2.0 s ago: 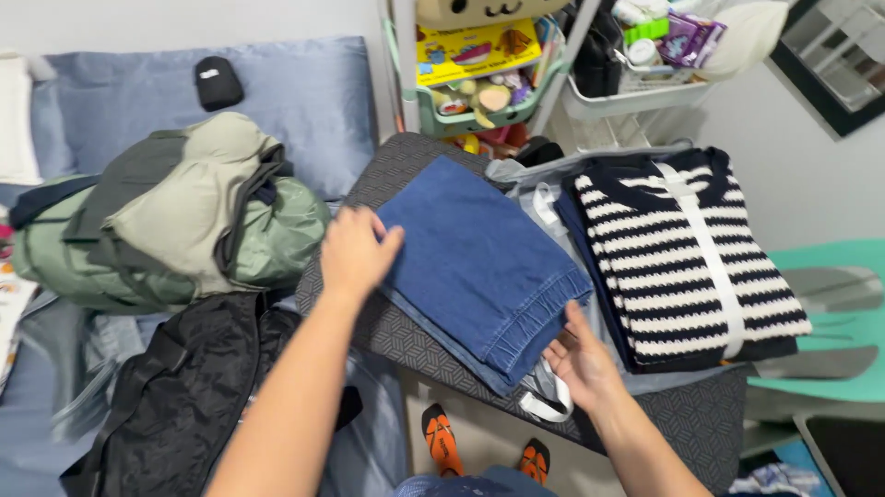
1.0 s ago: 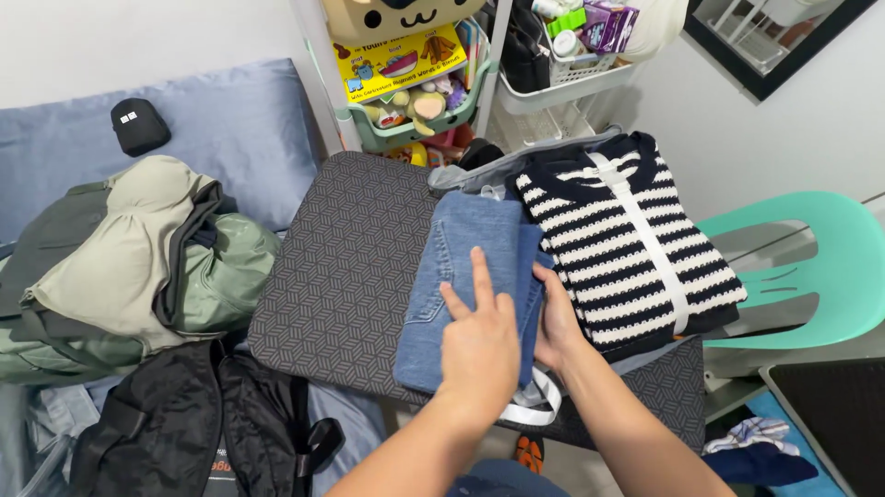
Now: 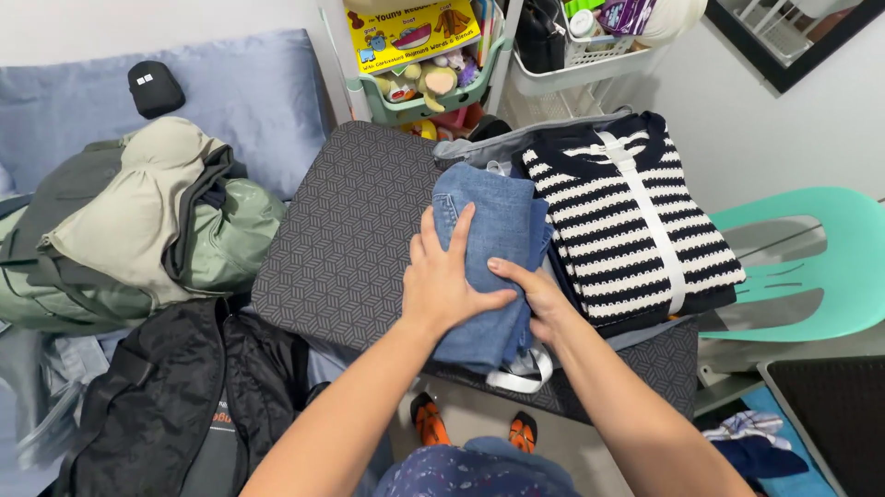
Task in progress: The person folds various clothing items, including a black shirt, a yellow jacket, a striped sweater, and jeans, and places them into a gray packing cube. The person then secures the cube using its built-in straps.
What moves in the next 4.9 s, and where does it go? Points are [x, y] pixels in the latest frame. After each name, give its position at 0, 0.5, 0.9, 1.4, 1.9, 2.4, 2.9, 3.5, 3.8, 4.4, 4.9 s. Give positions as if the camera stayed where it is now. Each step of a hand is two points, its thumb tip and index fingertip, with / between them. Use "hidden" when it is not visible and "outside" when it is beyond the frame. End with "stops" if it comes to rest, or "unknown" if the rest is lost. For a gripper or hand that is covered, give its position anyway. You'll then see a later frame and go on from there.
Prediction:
folded blue jeans bundle: [489, 262] [657, 158] [512, 241] [500, 249] [492, 239] [490, 239] [476, 227] stops
gray packing cube with straps: [550, 255] [550, 255] [552, 259] [547, 256] [546, 243] [541, 244] [534, 242] [560, 256] [576, 256] [588, 306] [588, 306]
left hand: [512, 302]/[468, 207] [486, 253]/[493, 230] [417, 224]/[417, 227] [427, 211]/[417, 222] [431, 232]/[429, 206] [438, 229]/[429, 189] [474, 380]/[474, 348] [504, 349]/[484, 351] [510, 356]/[501, 347] [366, 413]/[394, 427] outside
right hand: [496, 269]/[494, 258] [695, 187]/[659, 180] [535, 222]/[535, 219] [518, 238]/[533, 224] [462, 218]/[534, 149] [465, 209]/[515, 156] [464, 283]/[518, 181] [536, 360]/[573, 272] [571, 375]/[576, 369] [455, 386]/[447, 380] outside

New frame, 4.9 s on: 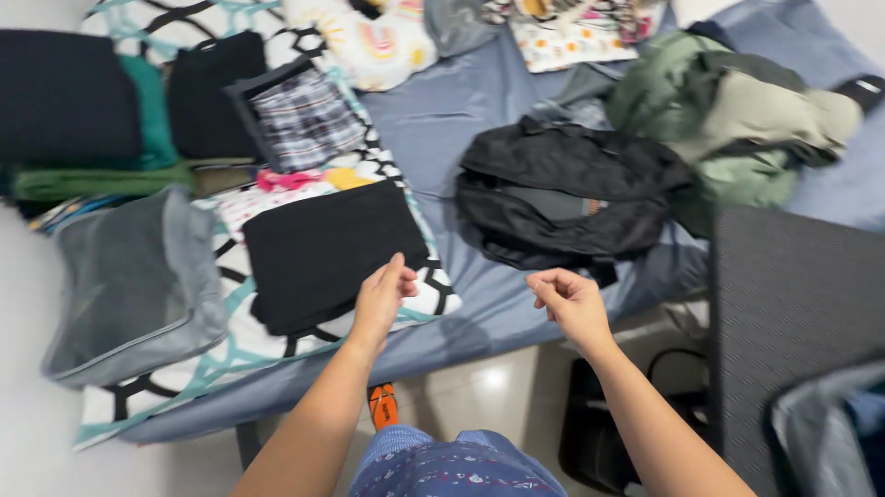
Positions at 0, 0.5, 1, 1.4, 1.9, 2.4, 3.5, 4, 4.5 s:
folded black pants: [335, 254] [378, 285] [404, 306] [435, 301] [425, 280] [377, 283] [396, 255] [504, 310] outside
left hand: [398, 257]/[413, 278] [308, 324]/[285, 319] [337, 341]/[316, 328] [356, 329]/[353, 274] [338, 304]/[332, 249] [316, 322]/[290, 307] [408, 306]/[402, 248] [499, 247]/[490, 216] [627, 476]/[740, 361]
right hand: [534, 283]/[529, 284] [432, 267]/[467, 250] [455, 293]/[473, 285] [489, 309]/[488, 296] [502, 280]/[501, 268] [438, 285]/[453, 281] [396, 241]/[409, 212] [522, 362]/[552, 288] outside

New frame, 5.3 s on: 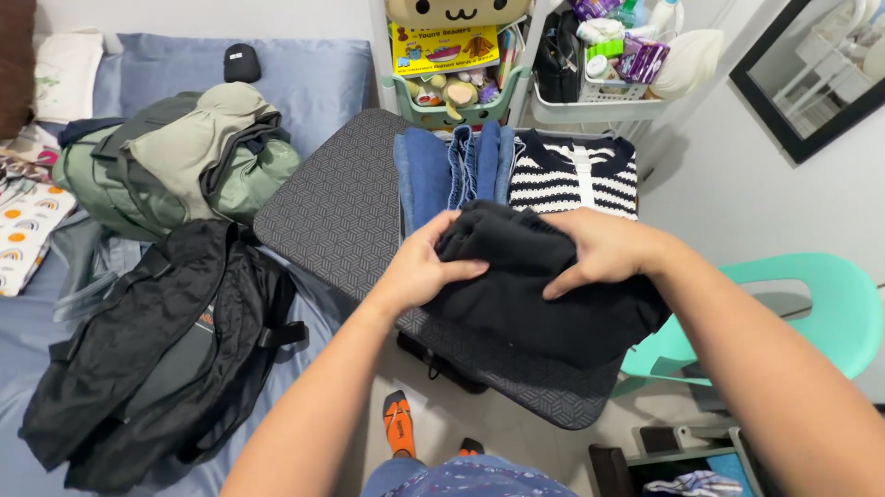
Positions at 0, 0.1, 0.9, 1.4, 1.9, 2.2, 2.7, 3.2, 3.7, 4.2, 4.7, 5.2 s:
folded blue jeans bundle: [454, 173] [454, 173] [454, 173] [454, 173] [454, 173] [454, 173] [453, 207] [452, 185] [445, 187] [447, 193] [445, 192] [437, 178]
folded black pants: [542, 287] [557, 255] [468, 266] [457, 267] [550, 239] [613, 236] [585, 225] stops
gray packing cube with straps: [512, 207] [512, 207] [516, 232] [512, 220] [470, 245] [470, 245] [470, 245] [470, 245] [476, 249] [473, 213] [457, 188] [449, 178]
left hand: [485, 262]/[480, 219] [468, 234]/[453, 215] [391, 309]/[396, 308] [382, 302]/[379, 302] [386, 274]/[388, 268] [394, 217]/[388, 211] [430, 214]/[422, 210] [433, 205]/[435, 184] [418, 232]/[423, 207] [410, 183]/[408, 181] [408, 160]/[407, 158] [406, 188]/[405, 183]
right hand: [552, 300]/[520, 237] [566, 267]/[544, 208] [504, 277]/[478, 253] [484, 278]/[474, 250] [561, 229]/[564, 204] [623, 208]/[662, 188] [469, 213]/[536, 183] [424, 197]/[474, 168] [411, 183]/[438, 130] [416, 195]/[437, 147] [411, 212]/[422, 151] [416, 192]/[442, 134]

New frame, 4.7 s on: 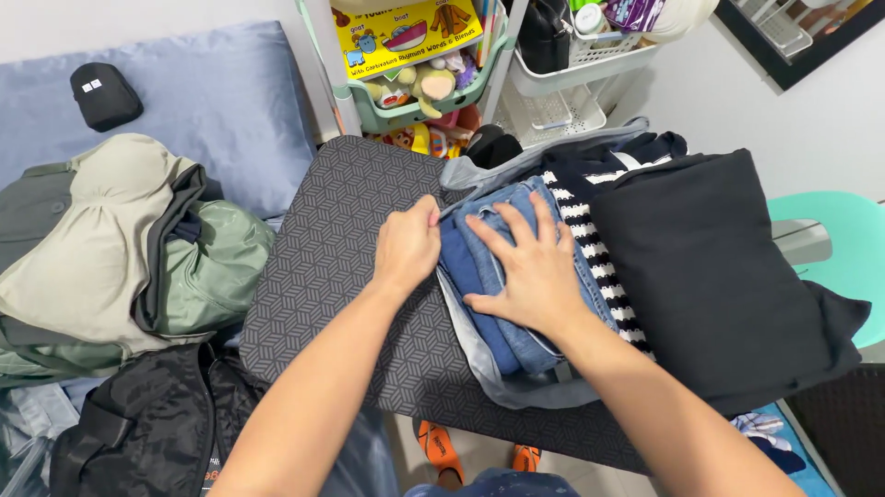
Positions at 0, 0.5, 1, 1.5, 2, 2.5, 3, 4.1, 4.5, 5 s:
folded black pants: [712, 279] [712, 279] [712, 279] [712, 279] [712, 279] [712, 279] [713, 280] [567, 382] [552, 388] [540, 373]
gray packing cube with straps: [574, 297] [583, 306] [590, 318] [608, 343] [611, 343] [635, 357] [627, 350] [608, 337] [598, 332] [596, 328]
left hand: [433, 222]/[431, 220] [466, 282]/[462, 276] [524, 428]/[522, 434] [567, 467]/[561, 461] [568, 390]/[552, 365] [598, 475]/[604, 475] [526, 429]/[527, 425] [469, 421]/[468, 423] [479, 427]/[471, 430] [476, 442]/[475, 443]
right hand: [473, 304]/[469, 223] [492, 295]/[508, 205] [518, 338]/[482, 291] [578, 410]/[580, 406] [633, 415]/[622, 383] [839, 293]/[826, 295] [752, 287]/[712, 242] [605, 408]/[571, 345] [527, 396]/[501, 348] [510, 390]/[492, 338]

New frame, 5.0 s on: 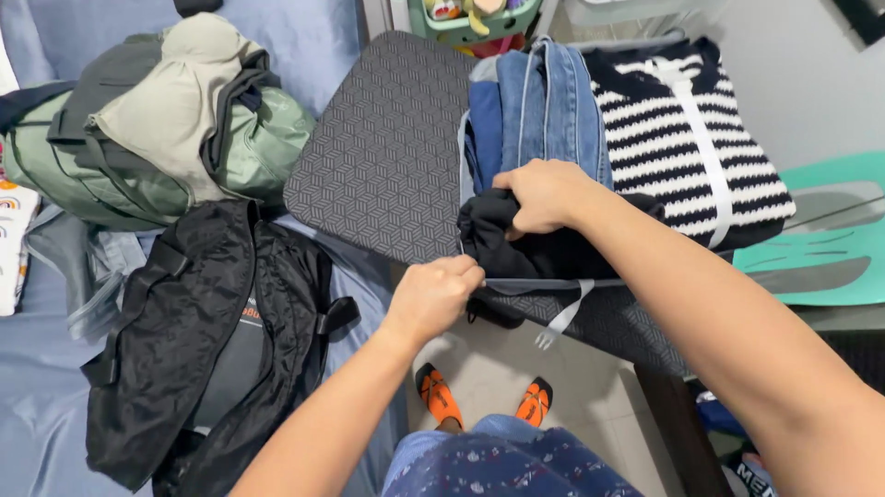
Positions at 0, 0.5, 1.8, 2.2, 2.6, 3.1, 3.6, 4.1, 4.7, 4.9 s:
folded black pants: [539, 237] [580, 261] [581, 255] [573, 236] [576, 233] [617, 239] [601, 257] [626, 245] [751, 159] [751, 154]
gray packing cube with straps: [595, 179] [596, 190] [585, 188] [591, 181] [593, 181] [598, 206] stops
left hand: [473, 284]/[472, 284] [529, 262]/[483, 185] [457, 251]/[444, 265] [460, 243]/[452, 261] [482, 232]/[470, 244] [645, 292]/[650, 193] [589, 296]/[609, 239] [583, 224]/[550, 153] [511, 224]/[512, 205] [503, 199]/[493, 188]
right hand: [510, 248]/[500, 206] [637, 349]/[683, 222] [499, 295]/[523, 210] [488, 241]/[520, 185] [479, 233]/[511, 186] [674, 277]/[728, 228] [631, 313]/[664, 201] [662, 289]/[659, 225] [770, 176]/[753, 186] [767, 157]/[875, 75]

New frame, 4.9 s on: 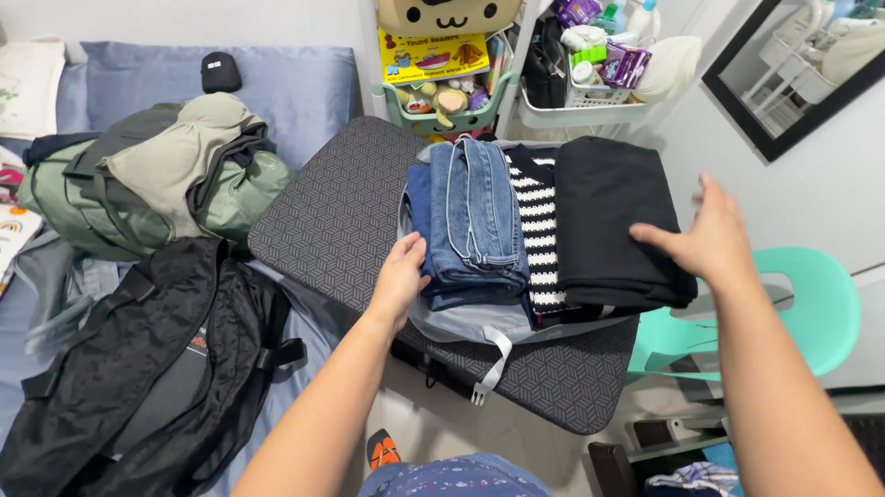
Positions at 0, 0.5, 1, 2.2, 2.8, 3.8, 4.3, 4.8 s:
folded blue jeans bundle: [470, 221] [473, 221] [476, 208] [503, 222] [477, 233] [466, 223] [458, 212] [468, 222]
gray packing cube with straps: [523, 260] [523, 260] [523, 260] [523, 260] [523, 260] [523, 260] [503, 242] [510, 234]
left hand: [419, 243]/[420, 236] [420, 197]/[437, 214] [469, 256]/[498, 230] [464, 216]/[457, 213] [448, 188]/[424, 189] [420, 229]/[420, 197] [421, 162]/[425, 171] [448, 137]/[451, 148]
right hand: [636, 229]/[709, 172] [459, 209]/[526, 177] [458, 188]/[522, 156] [517, 214]/[519, 210] [501, 222]/[501, 211] [484, 213]/[504, 201] [455, 168]/[539, 158] [457, 157]/[518, 154]

